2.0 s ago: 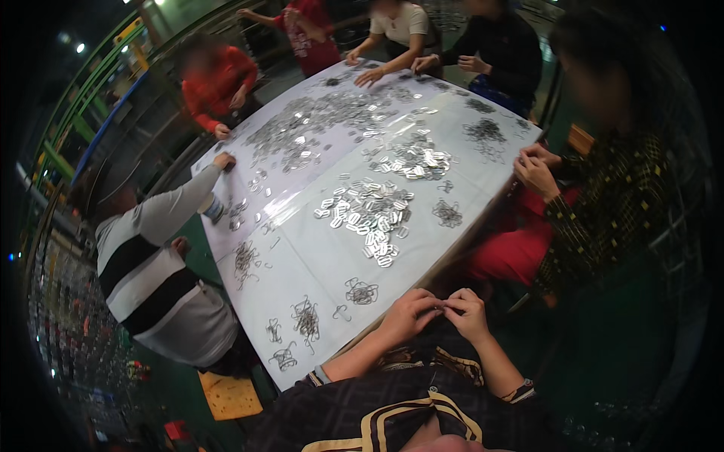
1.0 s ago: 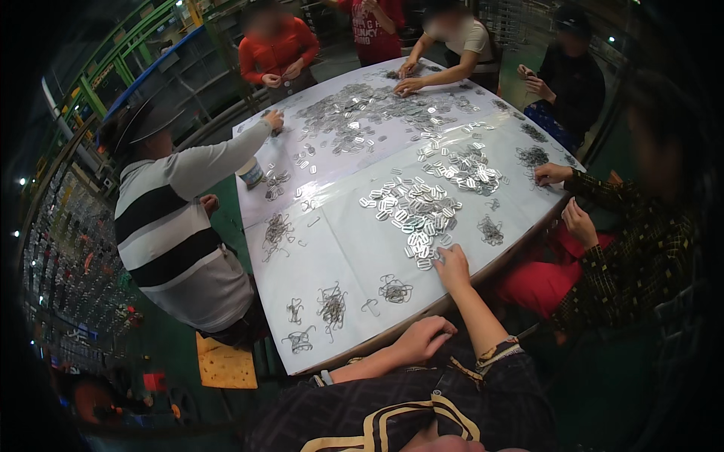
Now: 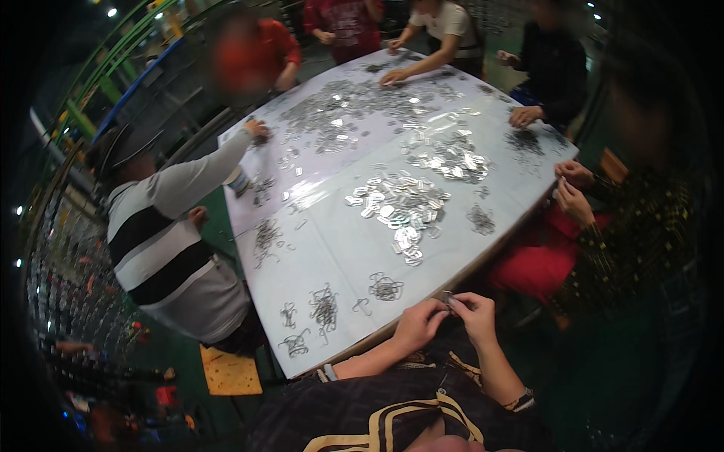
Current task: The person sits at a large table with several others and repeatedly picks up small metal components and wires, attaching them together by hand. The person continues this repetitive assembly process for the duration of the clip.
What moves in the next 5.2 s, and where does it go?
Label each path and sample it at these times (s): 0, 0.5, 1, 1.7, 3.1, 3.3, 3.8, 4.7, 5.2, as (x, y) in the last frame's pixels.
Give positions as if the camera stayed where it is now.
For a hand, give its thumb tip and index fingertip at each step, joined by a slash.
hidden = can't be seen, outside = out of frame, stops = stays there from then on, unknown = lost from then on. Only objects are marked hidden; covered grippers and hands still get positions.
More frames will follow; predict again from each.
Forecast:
chain of metal buckles and wire hooks: (446, 301) (449, 308) (456, 309) (459, 309) (460, 315) stops
left hand: (444, 313)/(442, 308) (444, 320)/(442, 315) (447, 324)/(447, 317) (449, 323)/(449, 315) (446, 330)/(447, 324) stops
right hand: (451, 302)/(450, 299) (454, 309)/(453, 307) (460, 312)/(459, 311) stops

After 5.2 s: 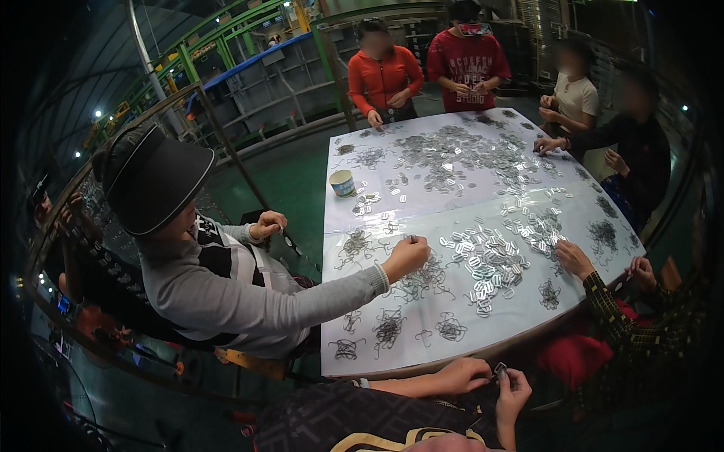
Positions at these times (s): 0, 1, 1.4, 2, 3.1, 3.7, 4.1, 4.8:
chain of metal buckles and wire hooks: (499, 371) (494, 373) (494, 373) (492, 374) (490, 364) (484, 370) (494, 352) (501, 354)
silver slotted metal buckle: hidden hidden hidden hidden hidden (487, 305) (500, 338) hidden
left hand: (484, 383)/(487, 377) (469, 342)/(471, 338) (461, 301)/(460, 301) (461, 299)/(459, 296) (484, 359)/(482, 356) (484, 363)/(483, 361) (488, 356)/(489, 352) (455, 309)/(458, 306)
right hand: (503, 374)/(503, 374) (500, 376)/(500, 376) (501, 376)/(501, 376) (498, 377)/(498, 376) (500, 357)/(500, 356) (486, 305)/(492, 305) (503, 339)/(502, 339) (506, 352)/(508, 353)

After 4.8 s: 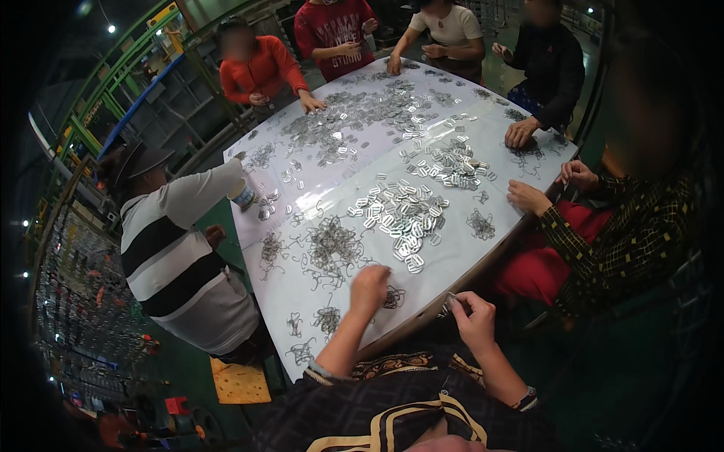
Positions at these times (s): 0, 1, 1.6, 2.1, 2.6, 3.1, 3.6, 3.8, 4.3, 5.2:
chain of metal buckles and wire hooks: (447, 305) (444, 314) (435, 315) (440, 321) (443, 313) (446, 306) (449, 299) (447, 303) (447, 309) (445, 312)
silver slotted metal buckle: hidden hidden hidden hidden (415, 266) (438, 255) hidden hidden hidden hidden
left hand: (386, 275)/(387, 271) (364, 264)/(363, 262) (431, 311)/(432, 307) (433, 317)/(435, 313) (436, 321)/(439, 316) (440, 321)/(444, 314) (440, 314)/(440, 309) (440, 316)/(440, 309) (408, 289)/(411, 282) (407, 282)/(405, 281)
right hand: (452, 302)/(455, 302) (444, 316)/(448, 310) (440, 319)/(443, 312) (447, 289)/(449, 284) (417, 266)/(422, 261) (435, 259)/(437, 258) (452, 300)/(451, 296) (454, 306)/(452, 300) (456, 309)/(456, 305) (452, 311)/(453, 306)

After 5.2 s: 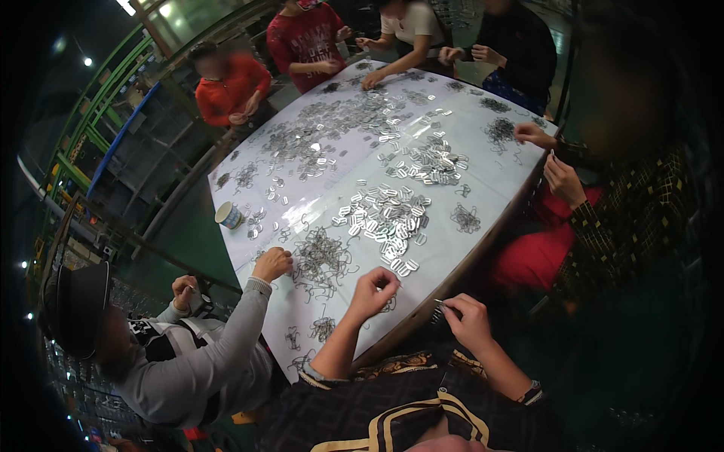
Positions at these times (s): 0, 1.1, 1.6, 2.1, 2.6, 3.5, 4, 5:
chain of metal buckles and wire hooks: (438, 311) (426, 326) (430, 316) (431, 307) (443, 309) (445, 313) (446, 311) (447, 320)
silver slotted metal buckle: hidden (412, 263) (427, 285) hidden hidden hidden hidden hidden
left hand: (397, 285)/(395, 284) (423, 324)/(421, 322) (428, 317)/(424, 315) (432, 317)/(427, 312) (362, 286)/(364, 273) (341, 255)/(337, 248) (347, 257)/(347, 246) (334, 229)/(335, 231)
right hand: (444, 309)/(445, 304) (410, 269)/(413, 261) (431, 284)/(431, 284) (438, 304)/(438, 302) (450, 302)/(450, 304) (451, 306)/(451, 308) (452, 308)/(452, 309) (453, 317)/(453, 315)

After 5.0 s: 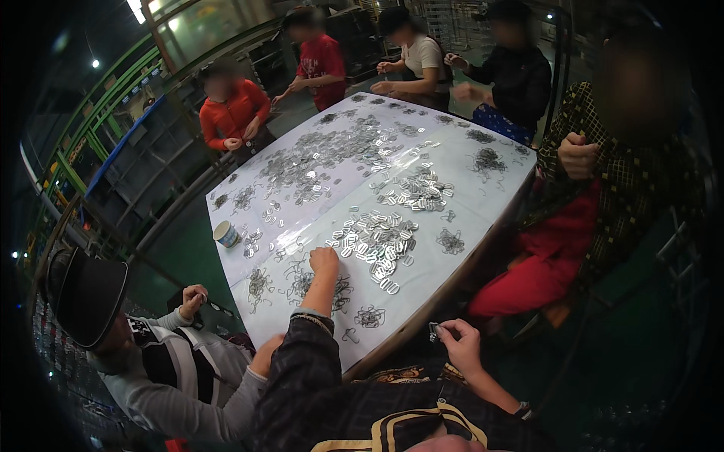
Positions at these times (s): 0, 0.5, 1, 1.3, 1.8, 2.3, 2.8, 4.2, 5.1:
chain of metal buckles and wire hooks: (433, 332) (429, 336) (428, 332) (425, 336) (421, 332) (420, 335) hidden (421, 323) (432, 324)
left hand: (327, 252)/(327, 254) (316, 254)/(318, 256) (340, 263)/(339, 266) (354, 262)/(349, 261) (417, 329)/(415, 325) (418, 336)/(418, 333) (419, 337)/(419, 333) (419, 336)/(417, 330) (301, 315)/(301, 315)
right hand: (438, 329)/(439, 328) (434, 330)/(435, 329) (432, 330)/(433, 329) (430, 331)/(431, 330) (426, 335)/(427, 330) (414, 309)/(415, 298) (405, 291)/(407, 287) (424, 321)/(423, 317) (440, 320)/(440, 320)

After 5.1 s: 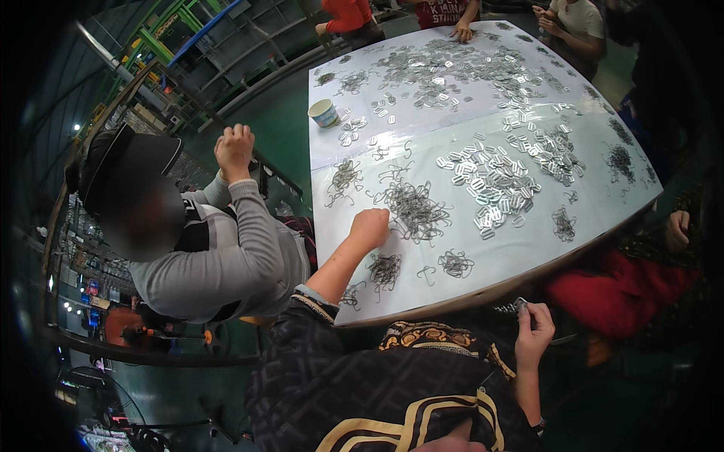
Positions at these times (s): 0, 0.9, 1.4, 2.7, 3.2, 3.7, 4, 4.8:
chain of metal buckles and wire hooks: (512, 306) (507, 306) (498, 312) (494, 313) (498, 309) (495, 312) (496, 312) (489, 309)
left hand: (380, 227)/(379, 226) (354, 246)/(354, 244) (378, 233)/(377, 236) (421, 268)/(419, 267) (345, 252)/(341, 253) (382, 235)/(381, 236) (402, 237)/(397, 236) (488, 305)/(486, 300)
right hand: (522, 307)/(522, 307) (515, 308)/(515, 307) (509, 312)/(510, 310) (505, 312)/(506, 311) (505, 311)/(506, 309) (506, 311)/(507, 310) (504, 312)/(505, 309) (490, 316)/(494, 310)

